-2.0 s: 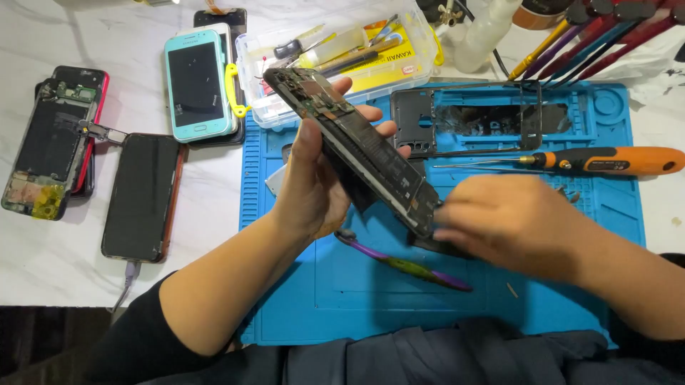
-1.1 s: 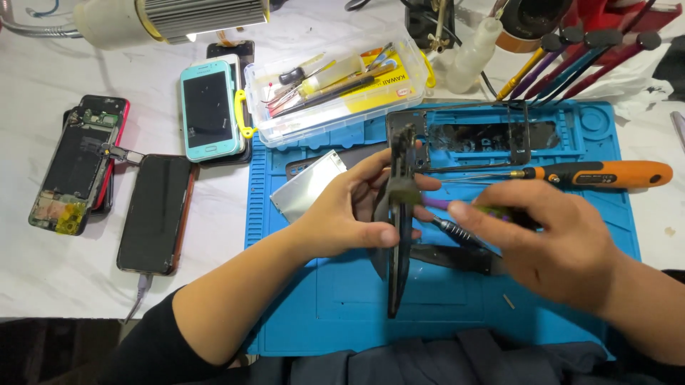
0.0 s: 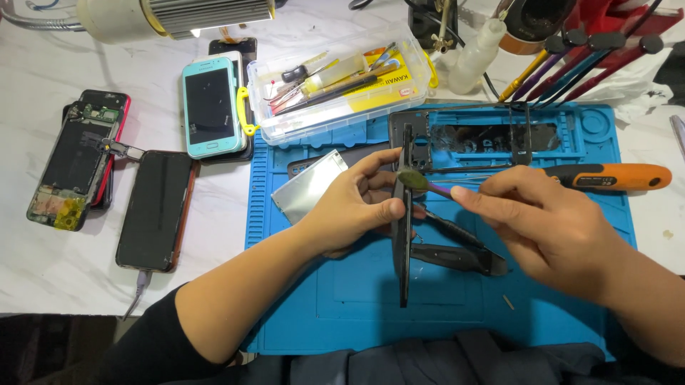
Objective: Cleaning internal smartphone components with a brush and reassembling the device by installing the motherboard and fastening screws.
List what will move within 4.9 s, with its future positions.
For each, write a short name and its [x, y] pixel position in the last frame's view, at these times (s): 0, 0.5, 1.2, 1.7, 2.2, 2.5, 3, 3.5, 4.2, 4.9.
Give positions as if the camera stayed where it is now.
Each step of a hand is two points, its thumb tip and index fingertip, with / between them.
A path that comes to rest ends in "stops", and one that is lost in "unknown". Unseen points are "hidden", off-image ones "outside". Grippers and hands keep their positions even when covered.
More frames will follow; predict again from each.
opened smartphone with exposed battery and board: [405, 217] [408, 208] [399, 206] [389, 191] [374, 178] [362, 165] [330, 147] [313, 139] [329, 145] [396, 211]
purple and green toothbrush: [471, 197] [470, 188] [456, 218] [464, 273] [454, 261] [451, 280] [420, 232] [417, 226] [440, 219] [452, 290]
left hand: [400, 205]/[406, 151] [407, 209]/[408, 150] [392, 173]/[408, 160] [374, 159]/[393, 138] [352, 147]/[381, 129] [322, 126]/[396, 130] [260, 129]/[353, 104] [236, 130]/[325, 91] [282, 118]/[347, 109] [402, 198]/[392, 153]
right hand: [491, 216]/[460, 190] [485, 208]/[462, 174] [486, 227]/[446, 212] [500, 281]/[445, 268] [487, 268]/[438, 260] [483, 281]/[432, 276] [449, 241]/[407, 231] [438, 244]/[404, 222] [463, 231]/[431, 216] [470, 299]/[436, 281]

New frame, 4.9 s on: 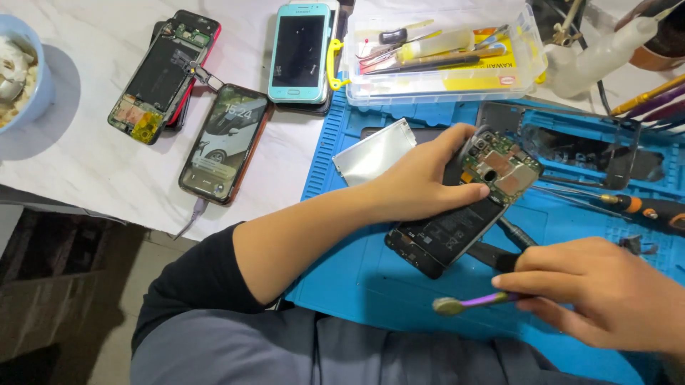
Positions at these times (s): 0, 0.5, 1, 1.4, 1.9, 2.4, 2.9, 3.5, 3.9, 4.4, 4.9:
purple and green toothbrush: [503, 296] [483, 310] [473, 303] [477, 305] [478, 303] [472, 298] stops
smartphone in dark red-brown case: [225, 144] [225, 144] [225, 144] [235, 153] [252, 156] [271, 154] [273, 154] [275, 154] [275, 153] [276, 160] [277, 171]
left hand: [486, 191]/[483, 142] [474, 181]/[477, 146] [261, 161]/[214, 111] [262, 195]/[208, 155] [260, 217]/[237, 145] [228, 140]/[224, 178] [249, 164]/[245, 143] [271, 171]/[245, 146] [287, 177]/[237, 142] [229, 163]/[243, 149] [235, 166]/[246, 164]
right hand: [520, 310]/[487, 283] [483, 314]/[483, 307] [487, 324]/[497, 307] [484, 329]/[497, 305] [482, 327]/[496, 307] [485, 318]/[485, 300] [486, 316]/[483, 297] [487, 319]/[482, 297] [487, 317]/[480, 297] [488, 318]/[477, 292] [485, 317]/[476, 291]

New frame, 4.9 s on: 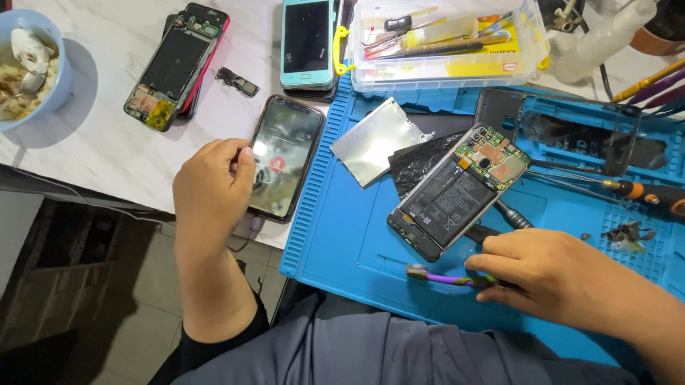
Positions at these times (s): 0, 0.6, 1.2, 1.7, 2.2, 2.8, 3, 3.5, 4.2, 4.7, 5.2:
smartphone in dark red-brown case: [283, 158] [283, 160] [283, 160] [285, 161] [294, 157] [288, 169] [287, 168] [286, 172] stops
left hand: [242, 153]/[253, 152] [240, 161]/[258, 141] [288, 176]/[256, 122] [264, 147]/[246, 110] [267, 152]/[273, 127] [294, 157]/[292, 113] [285, 150]/[291, 101] [273, 112]/[296, 113] [262, 110]/[282, 112] [271, 126]/[282, 113] [276, 140]/[287, 111]

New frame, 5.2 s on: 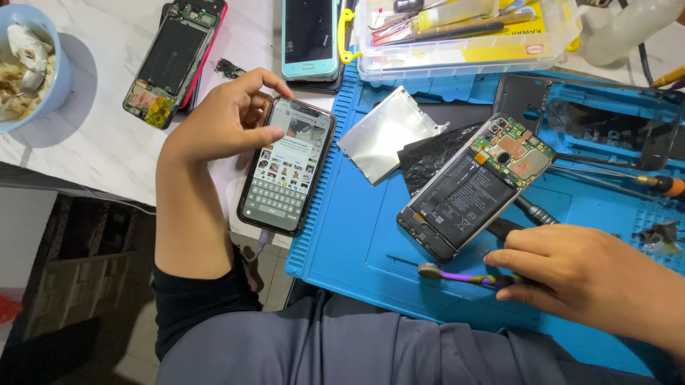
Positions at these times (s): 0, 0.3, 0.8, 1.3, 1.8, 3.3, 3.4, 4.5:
left hand: [279, 133]/[290, 102] [284, 160]/[294, 101] [273, 131]/[286, 103] [276, 134]/[280, 105] [270, 106]/[279, 105] [271, 108]/[283, 106] [269, 122]/[283, 104] [267, 151]/[287, 102]

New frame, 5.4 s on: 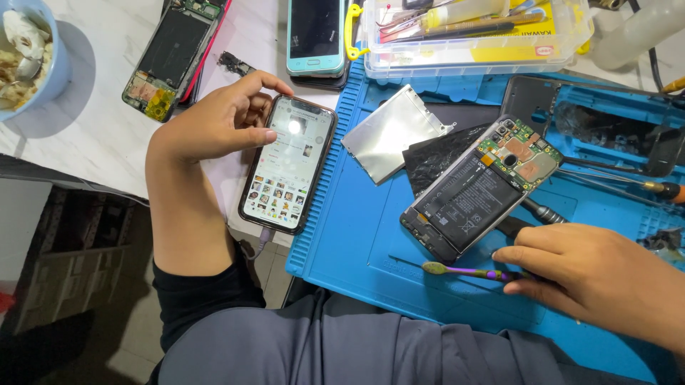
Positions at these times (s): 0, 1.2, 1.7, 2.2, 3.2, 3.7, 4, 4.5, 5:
left hand: [276, 134]/[293, 98] [265, 106]/[290, 102] [264, 103]/[284, 104] [269, 105]/[284, 103] [275, 161]/[294, 73] [277, 131]/[291, 80] [266, 179]/[272, 65] [265, 195]/[269, 76] [263, 184]/[256, 78]

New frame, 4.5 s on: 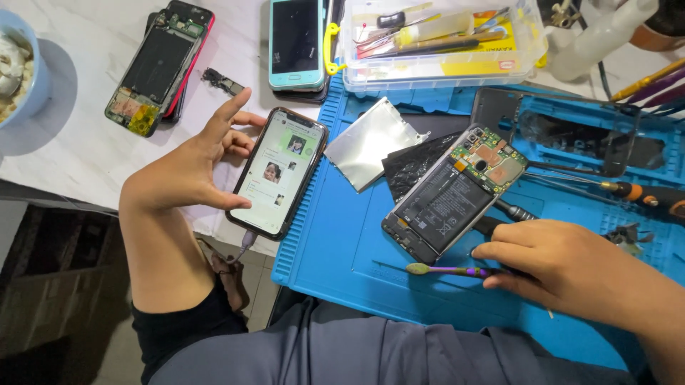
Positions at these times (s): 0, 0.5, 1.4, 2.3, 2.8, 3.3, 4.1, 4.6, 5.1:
left hand: [248, 207]/[249, 93] [245, 197]/[237, 95] [244, 161]/[266, 132] [258, 165]/[275, 126] [249, 163]/[268, 109] [250, 156]/[276, 123] [259, 170]/[255, 99] [249, 239]/[238, 134] [249, 236]/[236, 133]

